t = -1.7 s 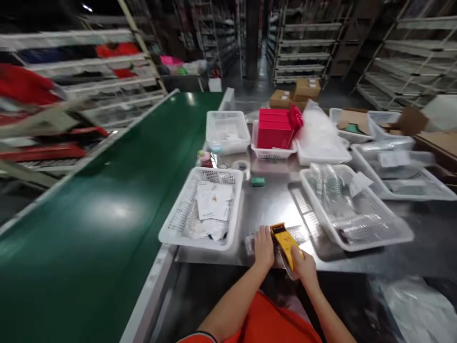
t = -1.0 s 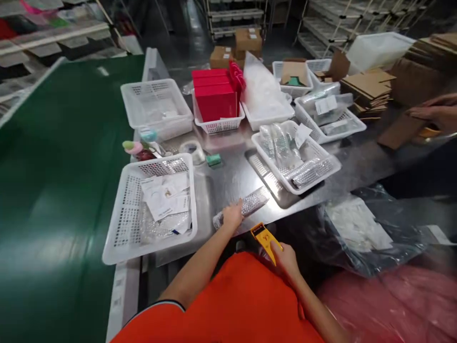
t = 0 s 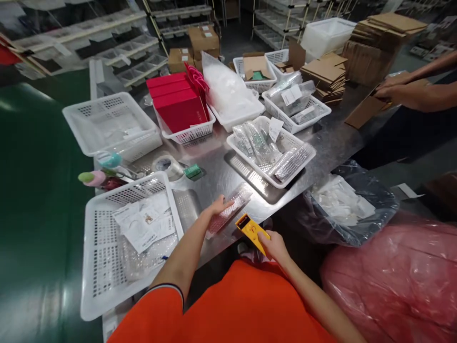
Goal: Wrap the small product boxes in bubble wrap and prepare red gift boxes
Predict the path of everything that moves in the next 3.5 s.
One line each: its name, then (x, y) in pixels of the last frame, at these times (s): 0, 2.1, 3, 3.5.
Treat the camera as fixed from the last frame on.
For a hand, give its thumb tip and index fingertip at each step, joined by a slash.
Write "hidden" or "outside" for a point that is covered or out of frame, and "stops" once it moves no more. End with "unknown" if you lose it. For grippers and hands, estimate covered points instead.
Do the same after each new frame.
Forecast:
yellow tape dispenser: (254, 234) (332, 150) (332, 129) (332, 129)
long bubble-wrapped product box: (228, 210) (281, 152) (281, 157) (284, 155)
white paper slip: (275, 129) (275, 129) (275, 119) (285, 118)
left hand: (233, 201)/(225, 200) (285, 154)/(276, 146) (290, 157)/(280, 148) (291, 157)/(282, 147)
right hand: (259, 231)/(260, 243) (319, 163)/(324, 158) (281, 124)/(272, 119) (288, 114)/(288, 116)

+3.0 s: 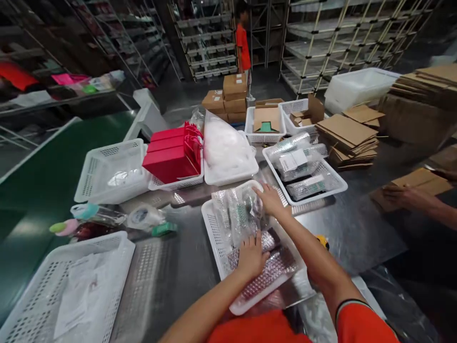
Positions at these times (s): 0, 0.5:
white paper slip: (257, 191) (267, 197)
right hand: (263, 201)/(254, 191) (271, 193)/(272, 194)

